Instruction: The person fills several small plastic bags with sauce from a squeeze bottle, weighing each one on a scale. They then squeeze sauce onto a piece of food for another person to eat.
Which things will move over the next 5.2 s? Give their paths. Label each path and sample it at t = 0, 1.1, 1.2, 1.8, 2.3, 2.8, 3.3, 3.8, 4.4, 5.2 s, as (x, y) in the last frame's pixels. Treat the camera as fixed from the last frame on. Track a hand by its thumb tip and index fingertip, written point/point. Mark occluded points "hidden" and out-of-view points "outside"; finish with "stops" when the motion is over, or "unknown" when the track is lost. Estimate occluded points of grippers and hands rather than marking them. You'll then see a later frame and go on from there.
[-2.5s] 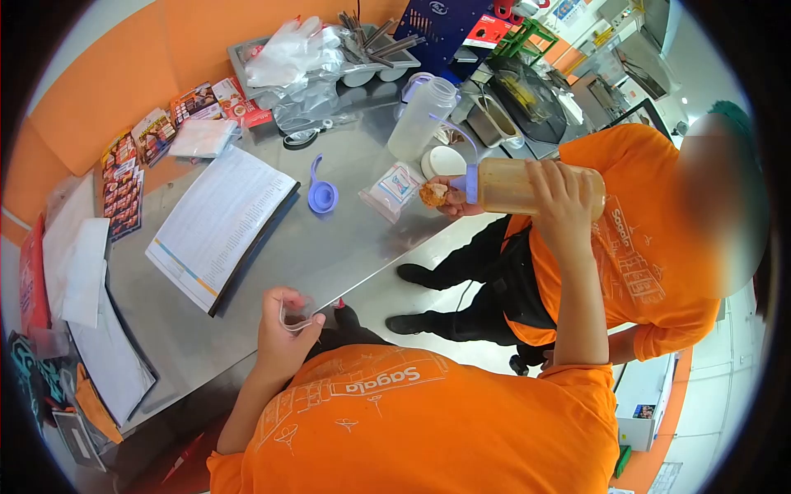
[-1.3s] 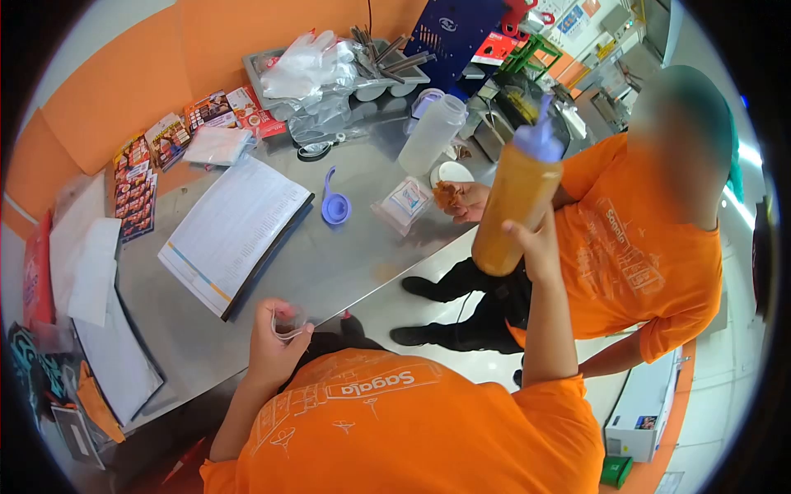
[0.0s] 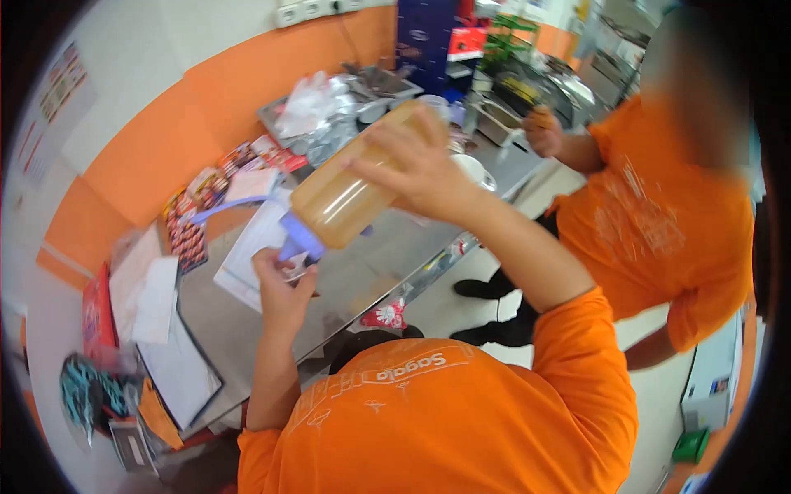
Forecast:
sauce squeeze bottle with purple cap: (361, 179) (283, 140) (289, 148) (355, 220) stops
small clear zip bag: (294, 268) (280, 268) (279, 268) (262, 231) (319, 202) (342, 211) (346, 217) (344, 254) (341, 246) (339, 257)
left hand: (312, 269)/(282, 255) (296, 264)/(261, 244) (293, 262)/(258, 245) (218, 212)/(238, 205) (292, 182)/(293, 175) (304, 200)/(304, 196) (348, 250)/(320, 209) (317, 245)/(318, 244) (351, 249)/(356, 227) (326, 250)/(326, 248)
right hand: (387, 194)/(349, 165) (315, 119)/(239, 179) (331, 119)/(246, 163) (349, 250)/(377, 202) (341, 184)/(347, 176) (358, 192)/(358, 193) (362, 203)/(361, 199) (363, 248)/(363, 244) (360, 231)/(359, 221) (354, 253)/(358, 250)

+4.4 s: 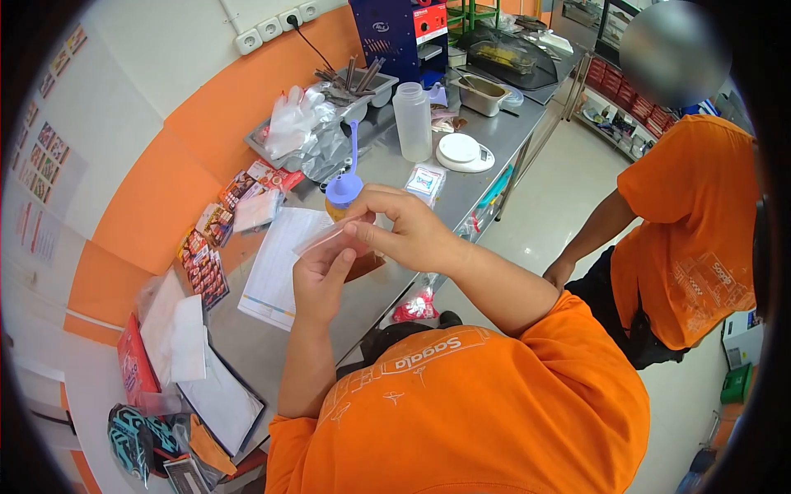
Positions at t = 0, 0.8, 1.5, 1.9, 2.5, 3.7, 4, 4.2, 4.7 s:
small clear zip bag: (342, 251) (345, 261) (448, 215) (460, 143) (459, 149) hidden hidden hidden hidden
small clear zip bag: hidden hidden hidden hidden hidden (456, 183) (442, 220) (429, 244) (373, 317)
left hand: (349, 252)/(352, 229) (328, 257)/(328, 255) (437, 203)/(434, 199) (439, 174)/(427, 162) (425, 250)/(422, 250) (460, 198)/(462, 202) (452, 221)/(454, 224) (437, 246)/(444, 249) (385, 329)/(367, 328)
right hand: (352, 232)/(349, 223) (355, 255)/(358, 251) (457, 195)/(459, 191) (472, 127)/(466, 128) (469, 121)/(466, 115) (452, 164)/(448, 154) (443, 219)/(450, 222) (432, 242)/(438, 246) (378, 299)/(381, 291)

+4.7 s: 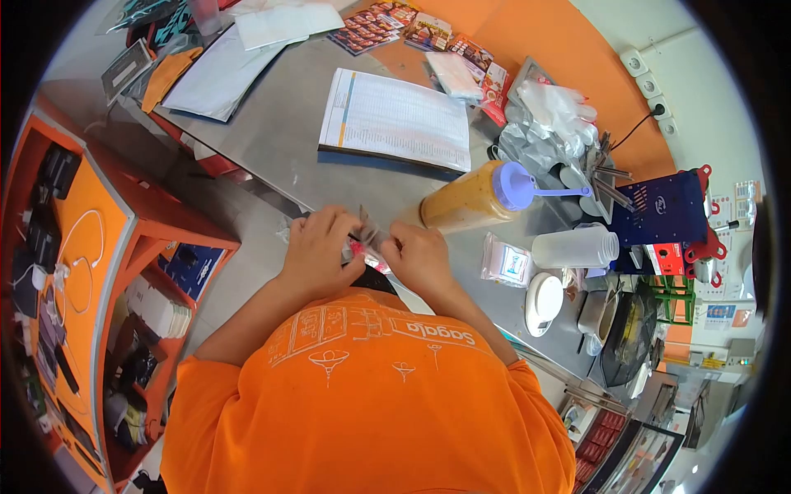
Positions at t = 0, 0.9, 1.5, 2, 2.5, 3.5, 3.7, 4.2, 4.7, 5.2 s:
sauce squeeze bottle with purple cap: (473, 198) (474, 200) (563, 146) (489, 149) (740, 154) hidden hidden hidden (647, 288) (646, 202)
small clear zip bag: (363, 240) (357, 194) (392, 182) (371, 153) (353, 153) (368, 172) (367, 170) (337, 167) (360, 181) (434, 182)
left hand: (351, 258)/(347, 234) (379, 214)/(374, 182) (405, 208)/(400, 165) (396, 189)/(383, 139) (391, 183)/(375, 131) (396, 199)/(386, 151) (392, 197)/(388, 153) (360, 185)/(355, 137) (380, 205)/(378, 171) (465, 220)/(458, 172)
right hand: (388, 243)/(397, 244) (441, 212)/(505, 210) (573, 160)/(536, 133) (507, 204)/(538, 116) unknown

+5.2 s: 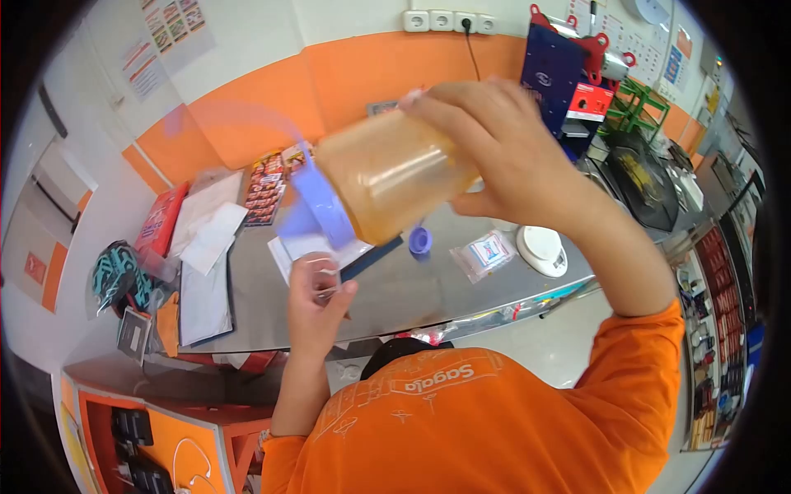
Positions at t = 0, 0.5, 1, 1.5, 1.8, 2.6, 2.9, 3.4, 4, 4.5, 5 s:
sauce squeeze bottle with purple cap: (389, 175) (416, 254) stops
small clear zip bag: (324, 283) (311, 319) (325, 316) (355, 305) (377, 301) (508, 300) (503, 313) (506, 308) stops
empty translucent bottle without cap: (515, 187) (515, 187) (525, 175) (561, 209) stops
left hand: (356, 285)/(334, 264) (332, 321)/(311, 303) (343, 319)/(327, 300) (375, 312)/(361, 291) (398, 305)/(382, 288) (524, 303)/(504, 288) (520, 311)/(496, 300) (523, 309)/(502, 297) stops
right hand: (474, 179)/(412, 118) (414, 279)/(439, 234) (505, 196)/(545, 178) (549, 215)/(585, 197) (580, 236)/(590, 224) (567, 275)/(567, 269) (575, 262)/(575, 254) (571, 275)/(568, 266) (569, 275)/(566, 267) (564, 272)/(564, 268) (567, 263)/(567, 260)

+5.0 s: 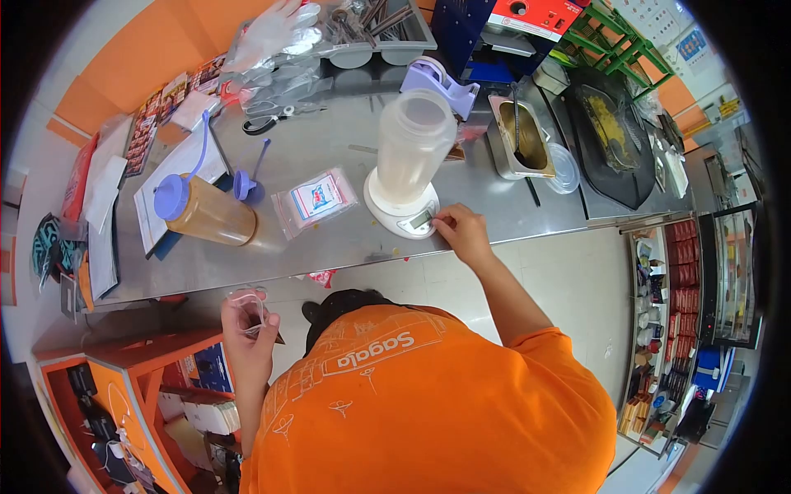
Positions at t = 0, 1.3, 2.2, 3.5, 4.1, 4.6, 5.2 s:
sauce squeeze bottle with purple cap: (208, 212) (208, 212) (416, 149) (416, 150) (211, 234) (155, 211) (33, 206)
small clear zip bag: (250, 312) (200, 327) (252, 273) (262, 296) (175, 311) (164, 270) (152, 251)
left hand: (275, 315)/(253, 296) (212, 327)/(192, 316) (273, 280)/(257, 259) (288, 302)/(270, 282) (186, 307)/(159, 301) (163, 276)/(141, 262) (137, 264)/(116, 244)
right hand: (436, 225)/(438, 220) (196, 261)/(213, 189) (393, 182)/(450, 139) (428, 193)/(475, 155) (223, 269)/(220, 199) (195, 204)/(123, 197) (48, 208)/(32, 262)

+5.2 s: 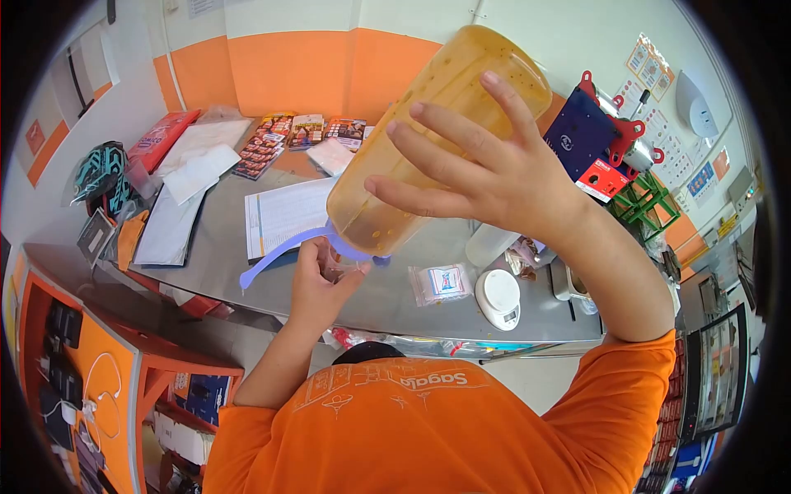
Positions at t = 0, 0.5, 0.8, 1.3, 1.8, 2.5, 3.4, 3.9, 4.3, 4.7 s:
sauce squeeze bottle with purple cap: (426, 146) (410, 179) (391, 248) stops
small clear zip bag: (336, 262) (321, 262) (313, 258) (387, 261) (483, 231) (543, 235) (525, 263) (531, 247) stops
left hand: (364, 266)/(335, 235) (348, 265)/(318, 240) (340, 260)/(306, 240) (429, 276)/(401, 247) (524, 207)/(521, 207) (571, 223)/(568, 222) (547, 250)/(541, 250) (416, 287)/(405, 279) (421, 287)/(410, 280) (438, 276)/(438, 274)
right hand: (426, 164)/(377, 179) (442, 178)/(395, 146) (375, 275)/(399, 232) (421, 276)/(434, 252) (559, 232)/(557, 225) (592, 227)/(594, 223) (564, 251)/(565, 248) (520, 282)/(516, 265) (464, 289)/(455, 279) (463, 290)/(456, 279)

